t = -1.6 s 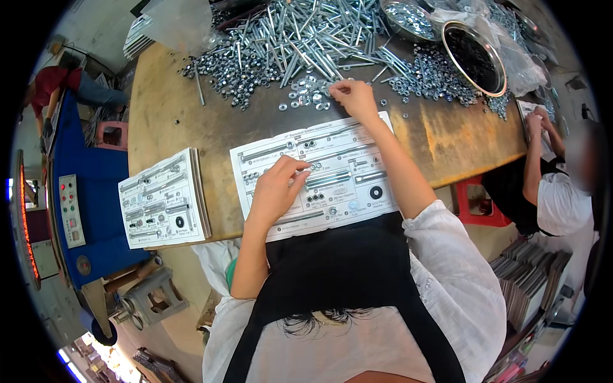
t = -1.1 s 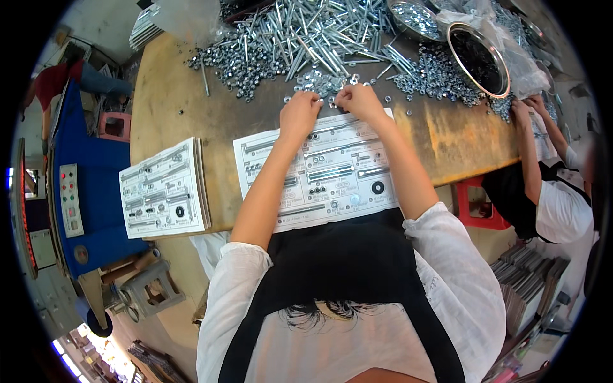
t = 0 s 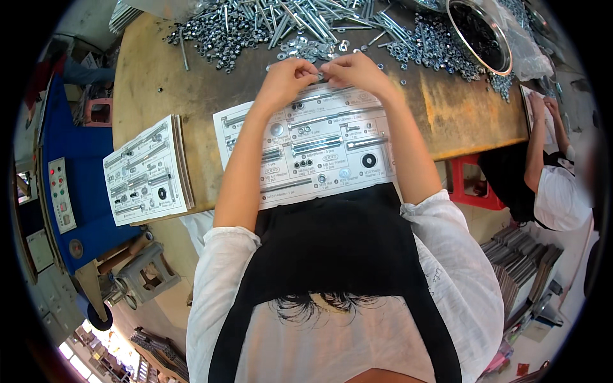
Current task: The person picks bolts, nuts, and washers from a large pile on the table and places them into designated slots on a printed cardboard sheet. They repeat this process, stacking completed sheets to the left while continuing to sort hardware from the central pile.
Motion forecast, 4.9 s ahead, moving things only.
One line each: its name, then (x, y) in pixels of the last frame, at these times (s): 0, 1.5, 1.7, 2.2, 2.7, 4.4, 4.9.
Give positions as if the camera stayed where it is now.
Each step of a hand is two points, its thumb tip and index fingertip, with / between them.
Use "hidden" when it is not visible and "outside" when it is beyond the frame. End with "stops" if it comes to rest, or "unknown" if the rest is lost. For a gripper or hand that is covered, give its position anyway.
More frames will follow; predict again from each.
small bunch of silver washers: (319, 75) (329, 159) stops
small bunch of silver washers: hidden hidden hidden (329, 53) (335, 62) (271, 170) (271, 170)
left hand: (314, 79)/(311, 74) (328, 165)/(327, 154) (328, 157)/(326, 148) (325, 63)/(322, 56) (328, 60)/(330, 55) (304, 96)/(302, 88) (320, 64)/(318, 60)
right hand: (324, 71)/(323, 73) (376, 103)/(367, 97) (373, 96)/(365, 92) (339, 55)/(338, 53) (343, 63)/(341, 63) (328, 63)/(329, 55) (346, 60)/(344, 53)

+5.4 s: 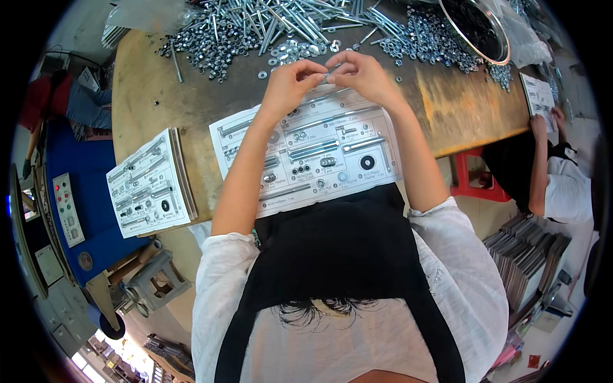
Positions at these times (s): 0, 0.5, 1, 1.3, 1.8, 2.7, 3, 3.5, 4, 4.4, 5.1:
printed cardboard hardware sheet: (306, 149) (306, 149) (306, 149) (306, 149) (306, 149) (306, 149) (308, 147) (308, 146) (224, 158) (155, 181) (149, 190)
small bunch of silver washers: (327, 74) (332, 83) (339, 90) (343, 91) (356, 96) stops
left hand: (321, 77)/(323, 70) (334, 91)/(328, 77) (342, 99)/(335, 87) (347, 100)/(336, 89) (360, 100)/(353, 90) (358, 101)/(350, 86) (223, 135)/(220, 133) (232, 195)/(229, 182) (150, 216)/(158, 208) (109, 210)/(116, 210) (114, 209)/(119, 208)
right hand: (333, 79)/(330, 68) (340, 83)/(343, 70) (345, 90)/(350, 81) (354, 87)/(356, 79) (383, 85)/(381, 76) (384, 90)/(384, 78) (394, 105)/(392, 102) (397, 113)/(389, 106) (309, 90)/(301, 83) (195, 149)/(193, 143) (178, 165)/(179, 159)

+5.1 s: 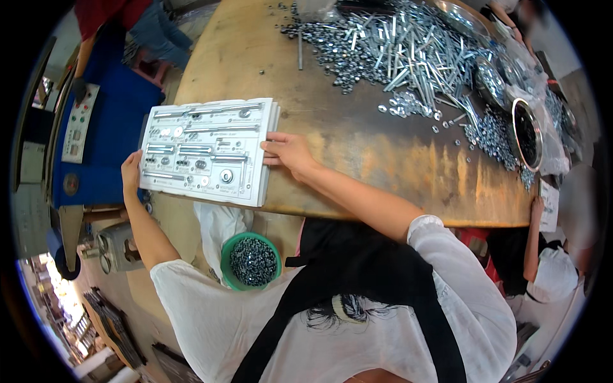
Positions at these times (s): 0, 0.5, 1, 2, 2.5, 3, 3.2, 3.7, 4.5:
printed cardboard hardware sheet: hidden (560, 214) (560, 214) (560, 214) (560, 214) (560, 214) (560, 214) (560, 214) (501, 219)
few flat silver washers: hidden hidden hidden (405, 121) (398, 120) (406, 127) (407, 127) (390, 117) (403, 117)
left hand: (142, 149)/(146, 150) (138, 124)/(141, 119) (370, 120)/(369, 117) (402, 120)/(397, 117) (391, 122)/(390, 118) (401, 128)/(400, 122) (400, 129)/(398, 123) (387, 120)/(384, 110) (399, 120)/(396, 111)
right hand: (264, 142)/(262, 138) (408, 112)/(402, 99) (417, 128)/(412, 119) unknown

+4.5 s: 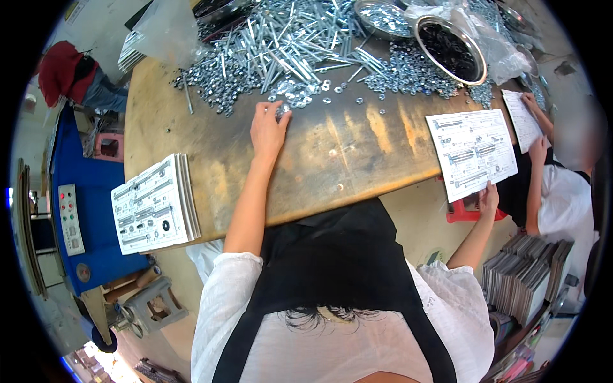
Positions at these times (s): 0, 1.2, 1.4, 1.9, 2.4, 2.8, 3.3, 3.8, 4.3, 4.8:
printed cardboard hardware sheet: (472, 151) (319, 175) (313, 177) stops
long silver bolt: hidden hidden hidden (367, 58) (351, 67) (320, 114) (336, 142) stops
long silver bolt: hidden hidden hidden hidden hidden hidden hidden (355, 71) (354, 73) (329, 115)
left hand: (286, 113)/(281, 106) (258, 231)/(267, 238) (251, 237)/(260, 244) (263, 199)/(265, 193) (269, 167)/(278, 163) (302, 122)/(308, 125) (320, 149)/(325, 142) (320, 156)/(327, 149) (264, 93)/(259, 91) (311, 118)/(308, 114)
right hand: (489, 180)/(489, 174) (348, 225)/(335, 225) (344, 227)/(333, 228) (369, 66)/(380, 66) (356, 82)/(351, 93) (336, 128)/(333, 129) (364, 142)/(359, 137) (363, 144)/(357, 139) (366, 70)/(359, 67) (353, 110)/(348, 105)

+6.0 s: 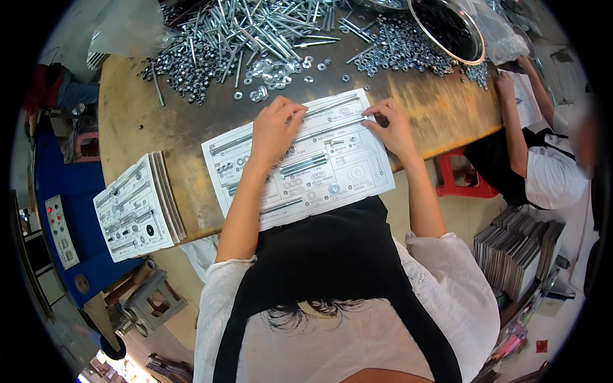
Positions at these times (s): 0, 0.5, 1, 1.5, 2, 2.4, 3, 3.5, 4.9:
L-shaped silver hex key: hidden hidden hidden hidden hidden outside outside (263, 31) (356, 155)
left hand: (302, 112)/(302, 111) (289, 90)/(293, 89) (241, 136)/(246, 133) (247, 147)/(252, 142) (256, 158)/(259, 153) (266, 153)/(269, 148) (267, 153)/(270, 148) (256, 74)/(250, 42) (290, 155)/(294, 146)
right hand: (365, 124)/(367, 114) (372, 67)/(365, 59) (325, 2)/outside outside outside outside outside (254, 42)/(258, 39) (440, 33)/(443, 30)

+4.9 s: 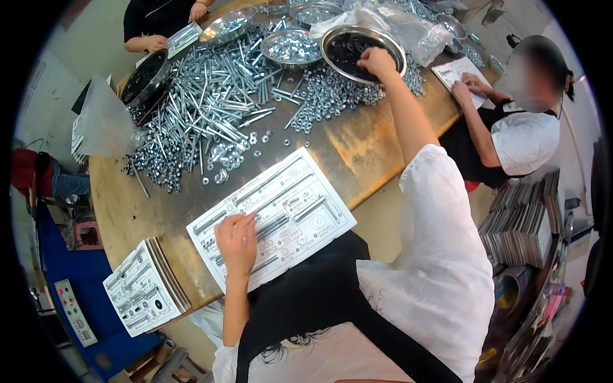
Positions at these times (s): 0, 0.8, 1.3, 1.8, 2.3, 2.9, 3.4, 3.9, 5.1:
large black washer: (364, 63) (317, 223) (319, 221) (319, 221) (319, 221) hidden hidden hidden hidden
silver hex nut: hidden hidden hidden (311, 129) (310, 127) (228, 208) (225, 212) stops
silver hex nut: hidden hidden hidden hidden hidden hidden (267, 225) (289, 251) (289, 251)
left hand: (254, 225)/(254, 217) (216, 251)/(216, 243) (213, 259)/(213, 252) (206, 266)/(206, 260) (210, 262)/(209, 256) (208, 262)/(208, 257) (206, 273)/(205, 267) (210, 265)/(210, 259) (183, 189)/(180, 189)
right hand: (359, 63)/(361, 59) (317, 220)/(314, 216) (321, 160)/(321, 155) (308, 131)/(311, 122) (312, 126)/(317, 122) (235, 208)/(232, 202) (265, 232)/(257, 217) (264, 233)/(258, 224) (191, 174)/(190, 170)

